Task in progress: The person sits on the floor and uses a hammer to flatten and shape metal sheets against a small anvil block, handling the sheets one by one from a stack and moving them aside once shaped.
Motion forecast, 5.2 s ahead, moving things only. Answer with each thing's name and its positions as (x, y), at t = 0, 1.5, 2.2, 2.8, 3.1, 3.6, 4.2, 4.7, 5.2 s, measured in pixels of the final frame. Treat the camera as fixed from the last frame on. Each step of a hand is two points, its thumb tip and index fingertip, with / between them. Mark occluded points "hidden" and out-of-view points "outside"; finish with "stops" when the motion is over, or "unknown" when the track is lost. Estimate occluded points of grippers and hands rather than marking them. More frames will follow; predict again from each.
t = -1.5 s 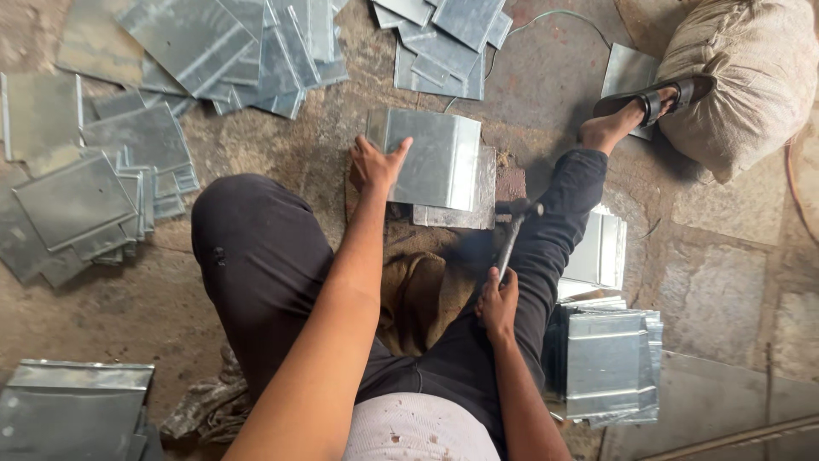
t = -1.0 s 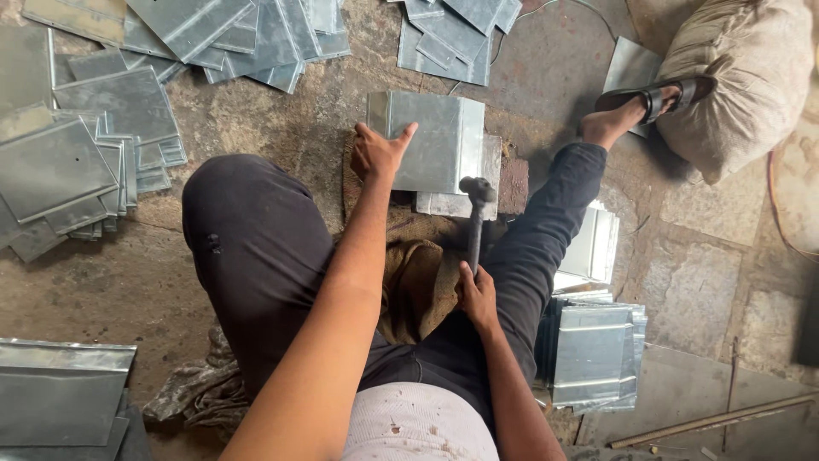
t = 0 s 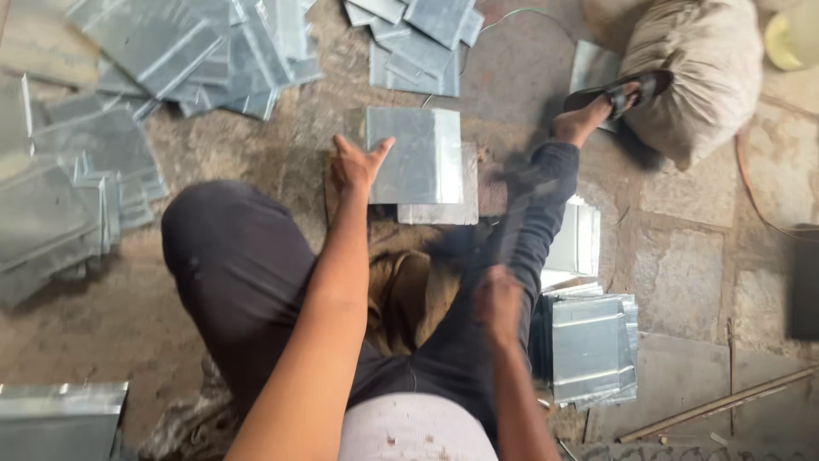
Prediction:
ball-peen hammer: (514, 215) (662, 198) (718, 231) (643, 190) (484, 201) (590, 234) (639, 231) (570, 146) (492, 166)
creased galvanized metal sheet: (409, 155) (408, 163) (406, 160) (405, 166) (406, 168) (402, 172) (402, 179) stops
left hand: (391, 135)/(340, 134) (389, 144)/(342, 140) (387, 150)/(333, 137) (383, 153)/(343, 155) (385, 153)/(346, 157) (380, 156)/(342, 158) (381, 164)/(334, 158) (385, 161)/(341, 163) (387, 157)/(345, 161)
right hand: (501, 267)/(486, 280) (586, 260)/(555, 252) (606, 275)/(575, 257) (579, 256)/(546, 248) (485, 236)/(476, 243) (525, 245)/(510, 237) (553, 242)/(525, 227) (529, 209)/(508, 212) (478, 209)/(466, 221)

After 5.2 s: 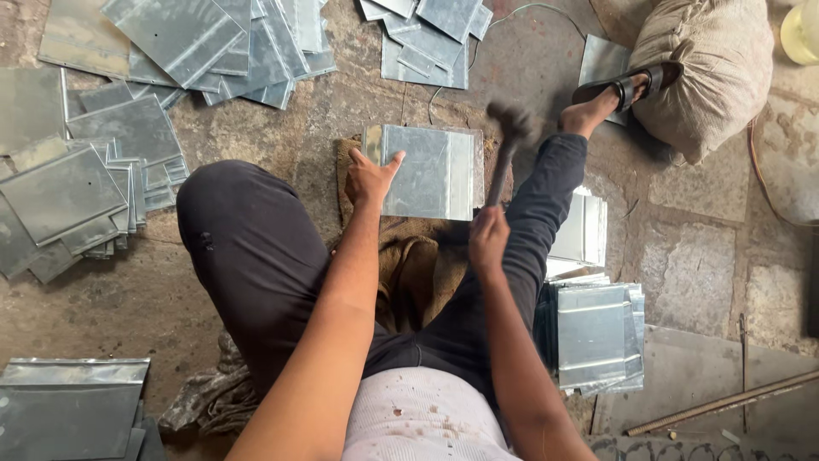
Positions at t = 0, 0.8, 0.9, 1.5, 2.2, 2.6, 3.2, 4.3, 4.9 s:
ball-peen hammer: (503, 160) (477, 176) (490, 173) (472, 198) (478, 203) (460, 206) (485, 217) (504, 222) (488, 205)
creased galvanized metal sheet: (421, 172) (418, 154) (421, 162) (419, 146) (420, 142) (411, 137) (418, 157) (427, 167) (409, 145)
left hand: (400, 154)/(360, 158) (398, 141)/(352, 142) (403, 138)/(356, 137) (401, 128)/(355, 132) (399, 128)/(357, 132) (390, 128)/(337, 129) (403, 158)/(355, 173) (399, 147)/(383, 149) (391, 160)/(360, 163)
right hand: (489, 203)/(478, 215) (487, 214)/(483, 232) (500, 218)/(490, 236) (486, 236)/(481, 253) (483, 249)/(474, 266) (477, 251)/(470, 268) (469, 249)/(465, 258) (481, 252)/(482, 261) (472, 250)/(479, 246)

